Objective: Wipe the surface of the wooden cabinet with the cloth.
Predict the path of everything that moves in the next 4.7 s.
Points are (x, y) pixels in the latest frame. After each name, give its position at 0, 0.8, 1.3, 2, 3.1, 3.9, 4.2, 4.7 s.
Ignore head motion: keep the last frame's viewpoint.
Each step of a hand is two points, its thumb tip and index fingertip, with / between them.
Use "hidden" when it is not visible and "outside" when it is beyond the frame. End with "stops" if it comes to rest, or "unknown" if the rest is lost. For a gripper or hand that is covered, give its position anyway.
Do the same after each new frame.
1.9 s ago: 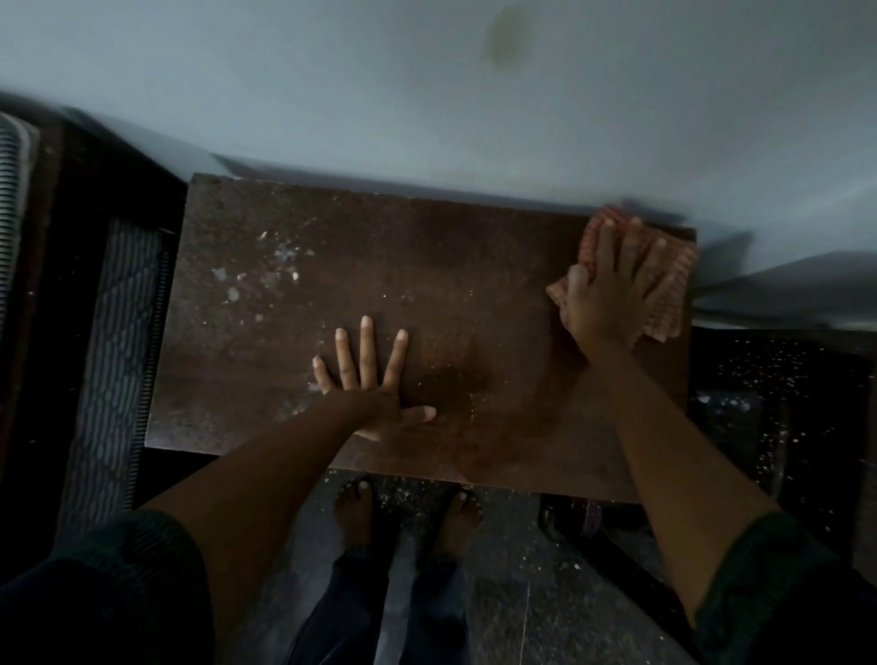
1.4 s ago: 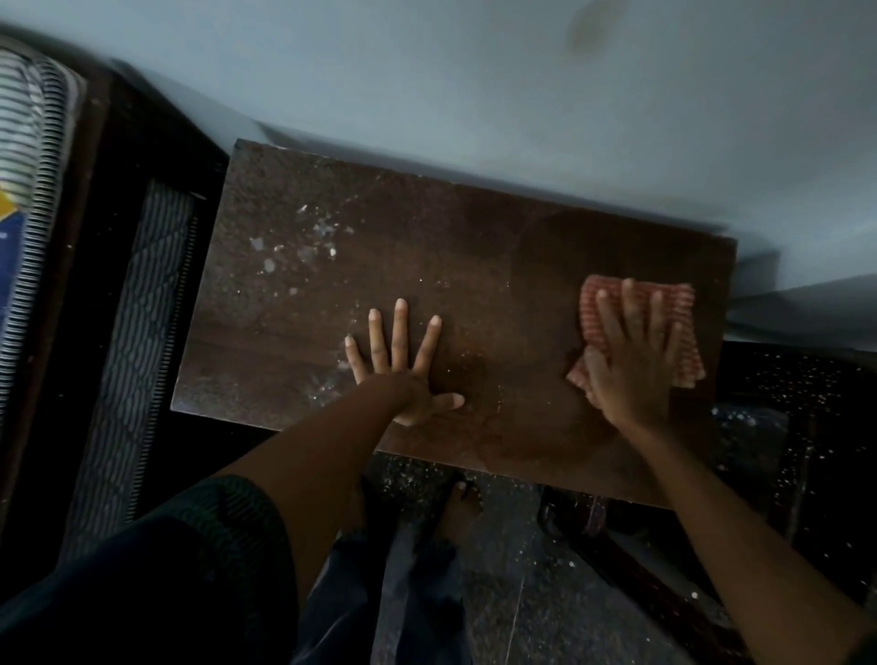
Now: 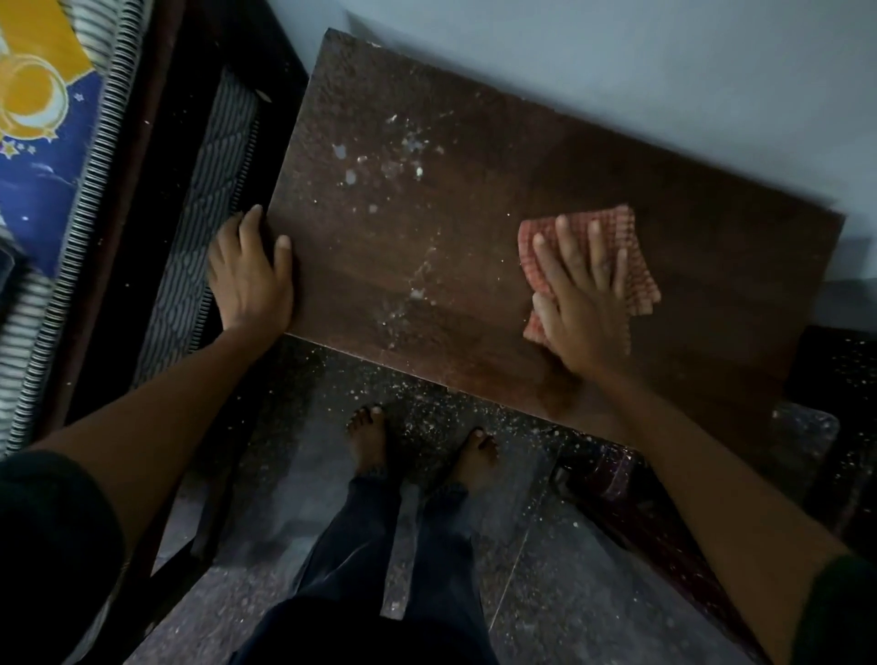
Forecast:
red checkered cloth: (586, 271) (514, 334) (550, 292) (503, 271) (419, 227) (411, 226) (490, 164) (373, 194)
right hand: (535, 295)/(540, 239) (460, 339)/(484, 293) (495, 280)/(538, 244) (444, 262)/(487, 223) (374, 261)/(373, 205) (368, 258)/(367, 205) (435, 165)/(468, 120) (339, 238)/(324, 184)

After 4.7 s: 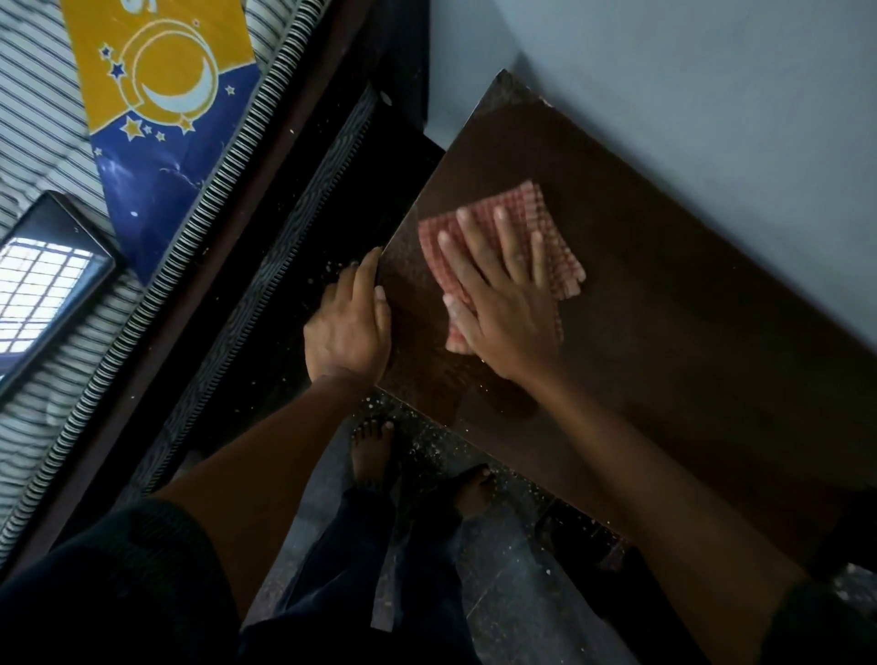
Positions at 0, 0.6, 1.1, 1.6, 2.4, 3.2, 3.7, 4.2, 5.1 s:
red checkered cloth: (499, 261) (459, 164) (562, 229) (477, 358) (400, 382) (385, 359) (592, 454) (755, 543) (750, 565)
left hand: (382, 287)/(371, 248) (380, 287)/(370, 252) (380, 287)/(373, 254) (384, 293)/(367, 251) (296, 350)/(331, 337) (286, 374)/(279, 331) (519, 458)/(532, 416) (552, 482)/(570, 436) (556, 487)/(572, 435)
right hand: (448, 295)/(448, 235) (401, 194)/(404, 137) (499, 237)/(531, 179) (425, 387)/(434, 326) (364, 421)/(355, 357) (330, 379)/(348, 325) (547, 446)/(582, 399) (750, 540)/(801, 525) (763, 567)/(811, 574)

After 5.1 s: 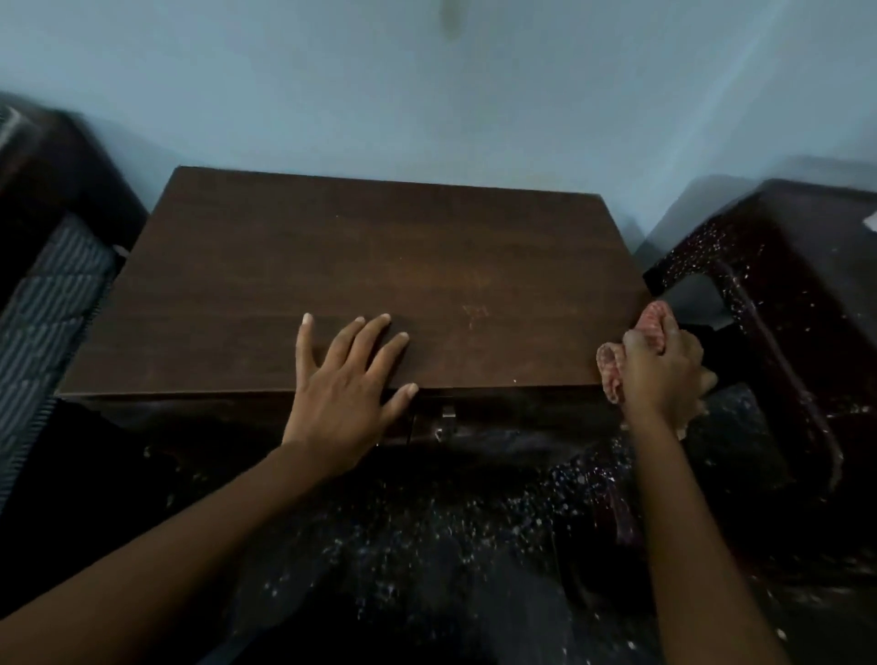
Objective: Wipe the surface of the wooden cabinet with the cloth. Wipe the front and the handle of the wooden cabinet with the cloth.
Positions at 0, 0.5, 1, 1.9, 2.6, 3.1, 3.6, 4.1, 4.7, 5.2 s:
red checkered cloth: (639, 350) (660, 392) (622, 453) (655, 429) (585, 432) (523, 440) (403, 448) (254, 461) (66, 481) (174, 514)
left hand: (411, 383)/(395, 338) (415, 384)/(402, 315) (409, 414)/(418, 364) (412, 505)/(431, 497) (405, 483)/(418, 456) (381, 472)/(364, 428) (358, 464)/(371, 437) (167, 466)/(188, 439) (22, 522)/(44, 487) outside/(10, 502)
right hand: (635, 333)/(670, 316) (699, 379)/(691, 369) (686, 452)/(657, 441) (692, 424)/(729, 396) (611, 415)/(638, 386) (545, 417)/(569, 385) (424, 423)/(458, 385) (272, 431)/(321, 384) (57, 451)/(101, 387) (197, 527)/(144, 506)

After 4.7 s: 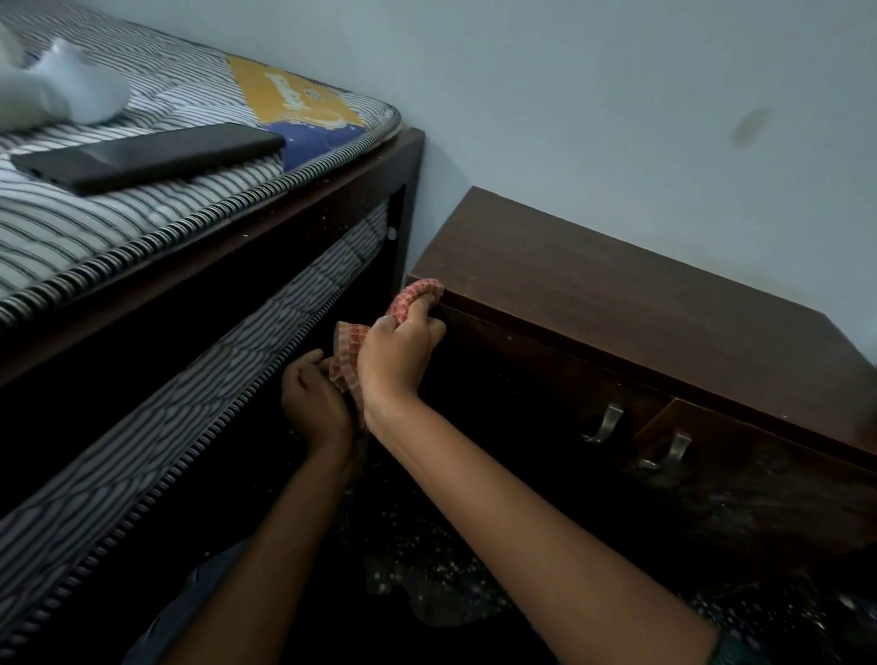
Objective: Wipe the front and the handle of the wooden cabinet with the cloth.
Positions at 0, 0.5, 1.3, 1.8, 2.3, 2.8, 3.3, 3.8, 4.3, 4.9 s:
red checkered cloth: (373, 343) (420, 415) (480, 373) (485, 346) (476, 340) (469, 372) (469, 421) (442, 417) (437, 415) (458, 441)
left hand: (309, 369)/(323, 355) (289, 367)/(299, 353) (376, 421)/(367, 404) (365, 398)/(372, 382) (335, 392)/(344, 378) (333, 397)/(344, 386) (329, 398)/(340, 386) (327, 410)/(338, 397) (324, 415)/(335, 400) (322, 415)/(336, 401)
right hand: (393, 311)/(429, 283) (432, 437)/(401, 397) (453, 383)/(438, 355) (459, 353)/(444, 312) (446, 343)/(435, 303) (439, 381)/(428, 347) (428, 437)/(412, 408) (400, 429)/(388, 406) (398, 426)/(386, 402) (422, 467)/(418, 447)

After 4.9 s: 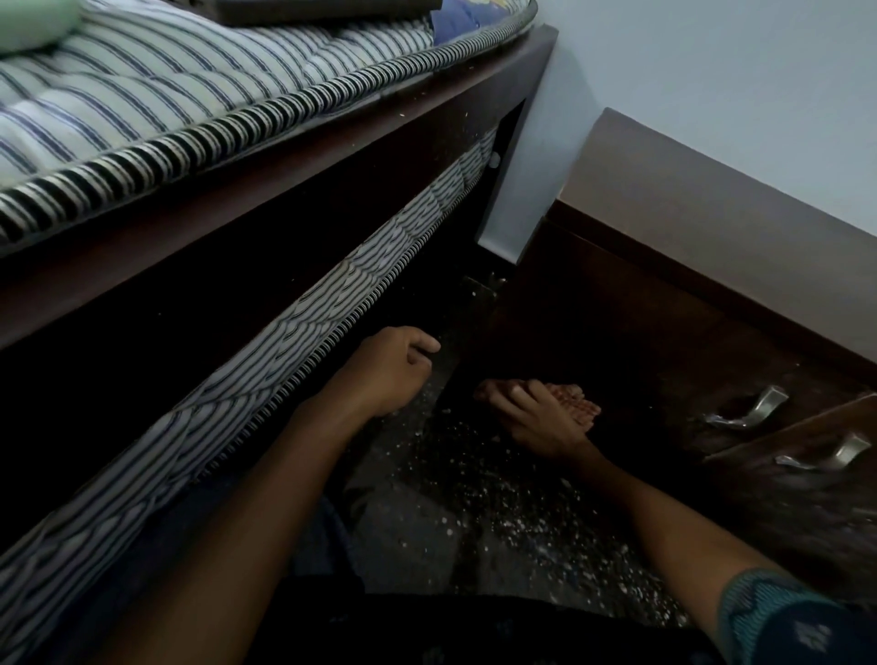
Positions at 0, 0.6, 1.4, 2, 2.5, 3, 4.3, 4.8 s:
red checkered cloth: (548, 402) (546, 435) (665, 495) (683, 364) (699, 396) (639, 382) (599, 447) (646, 512)
left hand: (428, 355)/(440, 342) (431, 358)/(443, 347) (498, 358)/(516, 328) (547, 345)/(539, 316) (551, 345)/(550, 308) (547, 347)/(546, 305) (525, 355)/(527, 335) (536, 357)/(537, 339)
right hand: (507, 423)/(500, 401) (516, 461)/(532, 457) (632, 544)/(612, 510) (656, 398)/(689, 340) (667, 397)/(731, 371) (604, 373)/(671, 360) (559, 445)/(554, 409) (591, 514)/(588, 490)

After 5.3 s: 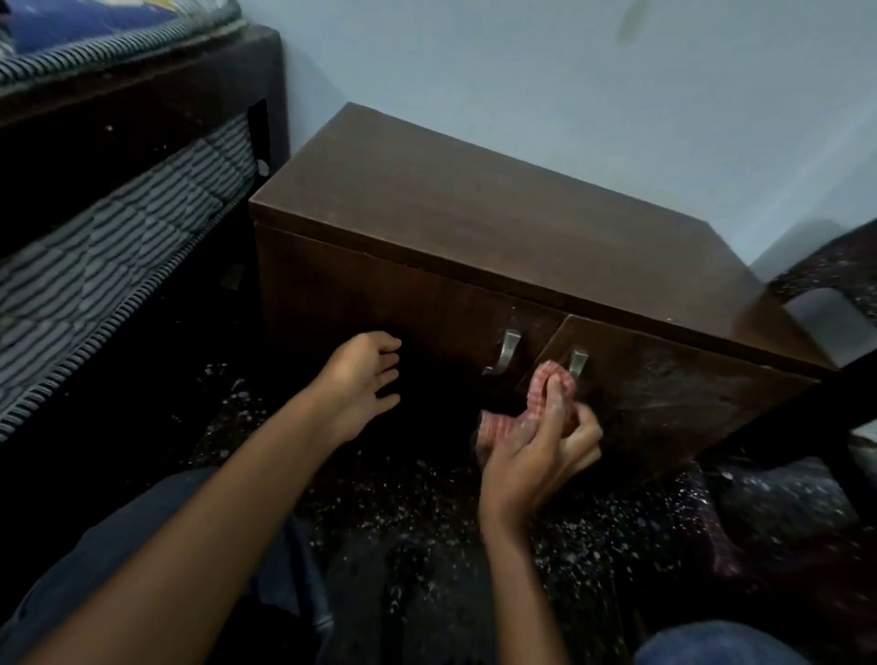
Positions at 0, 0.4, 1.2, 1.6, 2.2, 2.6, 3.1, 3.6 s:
red checkered cloth: (532, 407) (498, 347) (517, 364) (481, 341) (509, 382) (503, 412) (517, 384) (505, 410)
left hand: (399, 349)/(394, 341) (384, 351)/(377, 347) (343, 334)/(344, 323) (334, 332)/(342, 325) (364, 348)/(372, 336) (371, 351)/(384, 343) (379, 355)/(385, 346) (360, 370)/(352, 342)
right hand: (533, 416)/(550, 377) (493, 380)/(482, 328) (525, 357)/(525, 321) (487, 355)/(478, 308) (510, 376)/(526, 335) (506, 403)/(510, 375) (519, 383)/(530, 342) (502, 429)/(511, 378)

